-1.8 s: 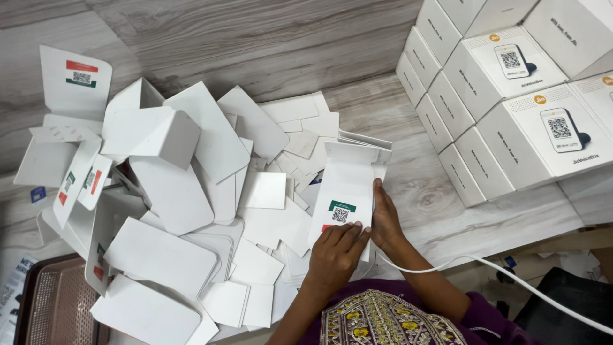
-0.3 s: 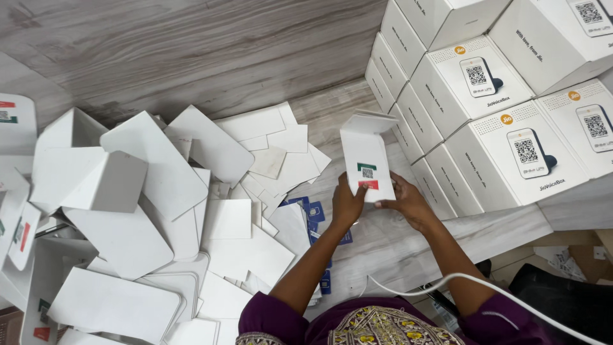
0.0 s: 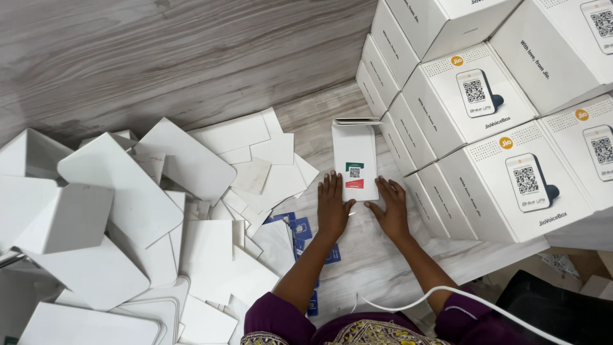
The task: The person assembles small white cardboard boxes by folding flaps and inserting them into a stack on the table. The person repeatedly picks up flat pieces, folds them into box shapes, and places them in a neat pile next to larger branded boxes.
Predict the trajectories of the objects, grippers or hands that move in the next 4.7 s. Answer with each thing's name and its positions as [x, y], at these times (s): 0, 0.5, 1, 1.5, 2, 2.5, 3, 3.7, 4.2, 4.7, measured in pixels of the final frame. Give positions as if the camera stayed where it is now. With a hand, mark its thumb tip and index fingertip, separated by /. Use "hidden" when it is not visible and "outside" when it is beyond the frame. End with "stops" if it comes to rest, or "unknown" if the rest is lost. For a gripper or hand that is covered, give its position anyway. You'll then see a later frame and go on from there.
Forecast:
bunch of white folded QR cards: [355, 160] [345, 115] [344, 117] [334, 135] stops
white folded QR card: [48, 213] [48, 213] [48, 213] [48, 213] [48, 213] [37, 257] [274, 275] [286, 257] [302, 239] [308, 215]
white folded QR card: [120, 187] [120, 187] [120, 187] [120, 187] [120, 187] [120, 187] [120, 187] [131, 195] [158, 214] [261, 257]
left hand: [354, 200]/[338, 173] [353, 164]/[337, 143] [355, 161]/[339, 140] [340, 229]/[332, 206] [87, 256]/[58, 259] [12, 310]/[29, 286] [183, 273]/[210, 255] [188, 219]/[141, 234] [174, 246]/[168, 232] [296, 308]/[304, 293]
right hand: [366, 204]/[378, 180] [374, 165]/[371, 147] [373, 166]/[366, 144] [351, 206]/[361, 188] [325, 236]/[327, 223] [315, 256]/[318, 239] [275, 277]/[280, 256] [295, 258]/[302, 237] [316, 231]/[315, 217] [308, 227]/[297, 224]

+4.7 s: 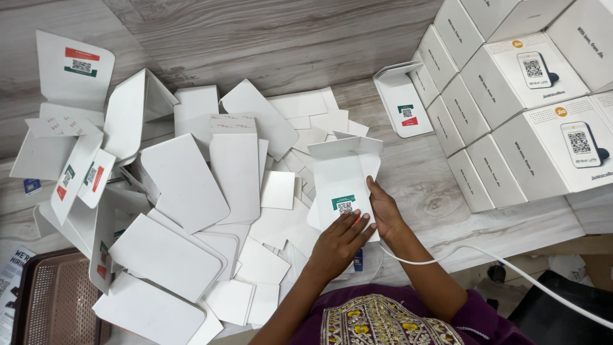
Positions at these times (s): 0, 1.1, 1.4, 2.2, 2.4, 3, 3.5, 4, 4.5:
white folded QR card: [339, 187] [312, 200] [319, 196] [319, 195] [321, 189] hidden hidden hidden hidden
white folded QR card: [185, 182] [185, 182] [185, 182] [191, 159] [222, 187] [319, 192] [328, 190] [324, 194] [331, 185]
white folded QR card: [235, 171] [235, 171] [235, 171] [235, 171] [235, 171] [235, 171] [235, 171] [233, 168] [256, 143]
left hand: [362, 238]/[372, 223] [317, 233]/[312, 217] [228, 204]/[176, 198] [188, 193]/[180, 184] [240, 211]/[243, 209] [363, 238]/[346, 222] [227, 195]/[198, 183] [222, 193]/[210, 187] [240, 200]/[242, 189]
right hand: [369, 177]/[354, 179] [322, 212]/[323, 191] [327, 209]/[327, 189] [329, 205]/[329, 189] [332, 194]/[331, 185] [369, 188]/[327, 194] [332, 204]/[330, 192] [330, 205]/[329, 194] [342, 187]/[335, 186]

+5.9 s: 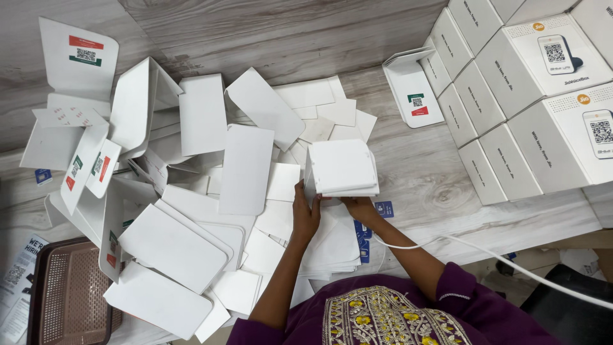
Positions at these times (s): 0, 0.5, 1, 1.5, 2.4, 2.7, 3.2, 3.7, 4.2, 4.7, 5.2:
white folded QR card: [341, 171] [377, 157] [418, 113] [418, 91] [410, 96] stops
white folded QR card: [246, 170] [246, 170] [246, 170] [246, 170] [246, 170] [246, 170] [263, 168] [250, 162] [245, 159] [221, 156] [325, 191]
left hand: [315, 196]/[304, 179] [363, 182]/[354, 160] [412, 152]/[391, 119] [422, 144]/[393, 105] [329, 192]/[322, 176] [252, 198]/[214, 184] [249, 187]/[237, 183] [272, 188]/[223, 171] [265, 187]/[220, 167] [251, 185]/[193, 172] [294, 203]/[301, 189]
right hand: [337, 195]/[337, 183] [383, 187]/[388, 161] [419, 162]/[425, 128] [425, 144]/[423, 124] [394, 183]/[396, 173] [378, 188]/[386, 177] [346, 200]/[347, 190] [343, 204]/[343, 195] [344, 201]/[344, 192] [338, 199]/[338, 191] [336, 187]/[331, 181]

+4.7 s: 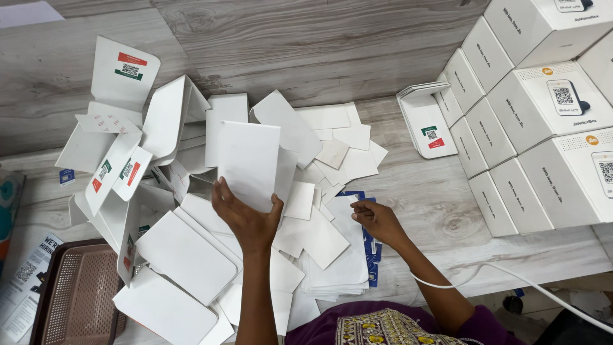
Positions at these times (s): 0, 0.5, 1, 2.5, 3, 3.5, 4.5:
white folded QR card: [249, 165] [342, 205] [348, 210] hidden hidden hidden hidden
white folded QR card: hidden [265, 186] [278, 184] [364, 185] [371, 179] hidden hidden
white folded QR card: [287, 126] [287, 126] [287, 126] [288, 126] [313, 115] [350, 191] [365, 196]
left hand: [272, 194]/[222, 178] [311, 215]/[318, 202] [261, 203]/[250, 198] [302, 148]/[280, 146] [288, 160]/[287, 154] [375, 241]/[366, 221] [331, 193]/[333, 181]
right hand: [353, 215]/[352, 207] [351, 203]/[347, 197] [358, 206]/[356, 196] [361, 202]/[366, 186] [370, 196]/[372, 183] [380, 187]/[356, 194] [386, 238]/[386, 221]

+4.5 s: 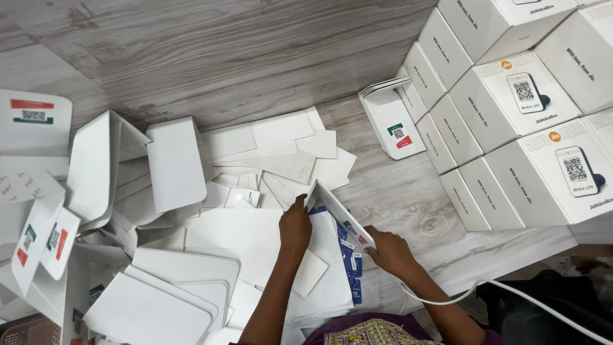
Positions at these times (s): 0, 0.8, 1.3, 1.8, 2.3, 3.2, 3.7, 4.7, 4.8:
white folded QR card: [339, 214] [402, 143] [402, 130] [395, 121] [396, 118] [391, 121] stops
white folded QR card: [92, 168] [92, 168] [92, 168] [92, 168] [92, 168] [92, 168] [90, 159] [196, 163] [251, 192]
left hand: [304, 210]/[304, 197] [389, 163]/[366, 132] [397, 176]/[373, 137] [396, 170]/[372, 133] [381, 161]/[371, 143] [127, 209]/[98, 195] [126, 189]/[98, 184] [181, 212]/[183, 195] [227, 215]/[239, 208]
right hand: [366, 250]/[364, 231] [414, 173]/[430, 161] [406, 173]/[419, 150] [399, 165]/[418, 141] [399, 164]/[410, 144] [323, 188]/[325, 177] [310, 200]/[312, 191] [290, 221]/[284, 202] [290, 220]/[280, 202]

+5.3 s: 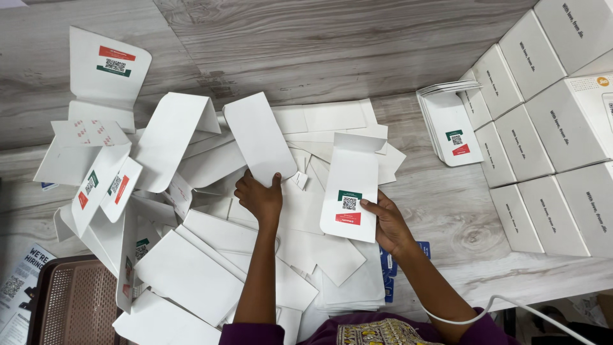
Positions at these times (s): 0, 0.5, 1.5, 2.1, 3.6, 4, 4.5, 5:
white folded QR card: [260, 139] [290, 136] [350, 207] [377, 250] [380, 228] [398, 225] [441, 201] [456, 153]
left hand: [280, 177]/[248, 172] [273, 164]/[270, 158] [377, 271]/[370, 242] [340, 241]/[338, 219] [360, 256]/[359, 240] [386, 272]/[369, 226] [423, 244]/[411, 206] [440, 198]/[426, 164]
right hand: [360, 203]/[358, 187] [366, 198]/[364, 189] [361, 219]/[357, 201] [373, 235]/[364, 219] [389, 272]/[384, 237] [410, 264]/[408, 228] [441, 246]/[448, 220] [453, 207]/[469, 180]

